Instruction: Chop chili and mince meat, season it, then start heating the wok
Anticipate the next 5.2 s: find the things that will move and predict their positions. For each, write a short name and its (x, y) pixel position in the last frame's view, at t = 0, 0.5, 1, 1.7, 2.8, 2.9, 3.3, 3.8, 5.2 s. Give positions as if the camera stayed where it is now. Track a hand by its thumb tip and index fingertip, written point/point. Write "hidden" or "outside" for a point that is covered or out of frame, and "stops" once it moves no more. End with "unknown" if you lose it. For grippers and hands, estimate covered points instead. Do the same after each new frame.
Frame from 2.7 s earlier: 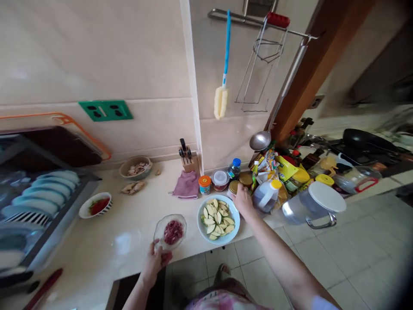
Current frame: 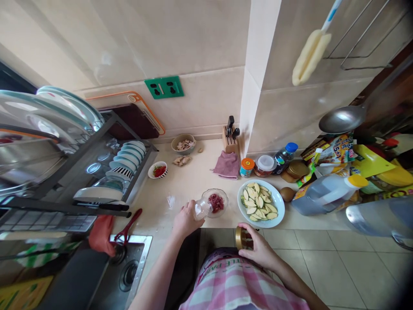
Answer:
glass jar of white powder: (201, 209) (201, 205) (201, 207) (199, 207) (258, 231) (267, 240) (288, 234) (275, 206) (279, 181)
gold jar lid: (243, 239) (242, 237) (242, 239) (241, 241) (275, 231) (294, 237) (317, 229) (297, 205) (285, 173)
left hand: (202, 218)/(197, 206) (202, 216)/(197, 205) (202, 216)/(197, 205) (201, 217)/(195, 206) (264, 251)/(269, 222) (275, 251)/(286, 231) (304, 254)/(303, 231) (280, 213)/(285, 195) (290, 182)/(278, 172)
right hand: (242, 251)/(238, 225) (242, 252)/(238, 225) (242, 253)/(237, 226) (242, 255)/(237, 228) (276, 252)/(263, 217) (299, 257)/(278, 222) (317, 249)/(298, 219) (294, 206)/(295, 194) outside

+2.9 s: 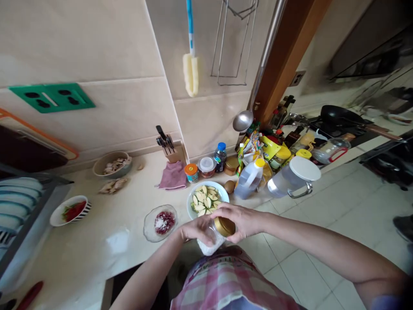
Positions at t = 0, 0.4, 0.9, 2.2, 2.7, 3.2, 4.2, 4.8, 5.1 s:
glass jar of white powder: (212, 239) (228, 224) (218, 202) (222, 178) stops
gold jar lid: (225, 226) (241, 210) (228, 195) (224, 170) stops
dark sauce bottle with red handle: (332, 151) (332, 151) (332, 151) (332, 151) (301, 191) (249, 258) (158, 269) (168, 262) (168, 257)
small brown bottle cap: (349, 137) (349, 137) (349, 137) (349, 137) (309, 169) (237, 226) (117, 252) (89, 258) (93, 272)
left hand: (212, 247)/(224, 222) (233, 237)/(236, 216) (221, 207)/(222, 190) (229, 177)/(220, 170) (227, 198)/(226, 192) (234, 241)/(243, 233) (137, 255)/(148, 238) (119, 251)/(127, 250) (123, 268)/(131, 263)
right hand: (230, 242)/(210, 219) (240, 227)/(228, 208) (225, 198)/(227, 187) (345, 159)/(353, 157) unknown

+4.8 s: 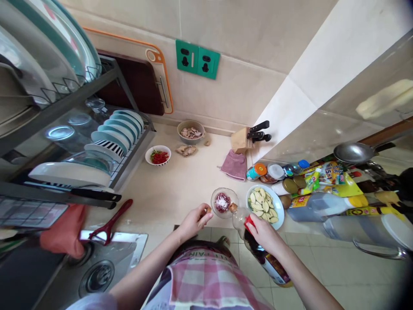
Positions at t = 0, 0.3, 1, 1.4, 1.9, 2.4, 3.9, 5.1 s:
dark sauce bottle with red handle: (261, 248) (262, 244) (260, 240) (260, 239) (260, 240) (259, 239) (257, 236) (257, 236)
small brown bottle cap: (208, 210) (205, 222) (201, 223) (200, 222) (200, 222) (200, 222) (199, 220) (196, 220)
left hand: (213, 213)/(211, 214) (210, 227)/(209, 226) (209, 229)/(208, 225) (208, 228)/(207, 224) (208, 228)/(206, 224) stops
right hand: (250, 222)/(250, 226) (248, 219)/(249, 223) (246, 217)/(247, 220) (246, 216)/(247, 219) (246, 216)/(246, 218) (246, 216)/(246, 218) (244, 212)/(244, 216) (242, 211)/(244, 215)

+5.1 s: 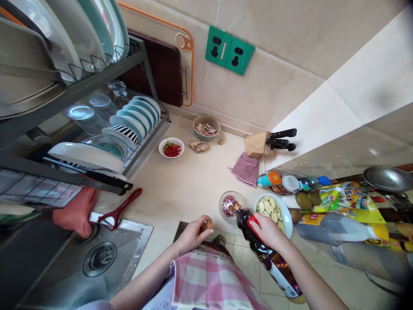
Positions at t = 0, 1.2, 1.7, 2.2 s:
dark sauce bottle with red handle: (269, 253) (271, 256) (272, 259) (268, 266)
small brown bottle cap: (208, 225) (208, 224) (209, 225) (237, 218)
left hand: (213, 231)/(211, 225) (214, 231)/(212, 225) (214, 230)/(212, 225) (243, 225)/(239, 215)
right hand: (252, 220)/(253, 224) (254, 222)/(253, 226) (254, 223)/(255, 229) (261, 242)/(260, 246)

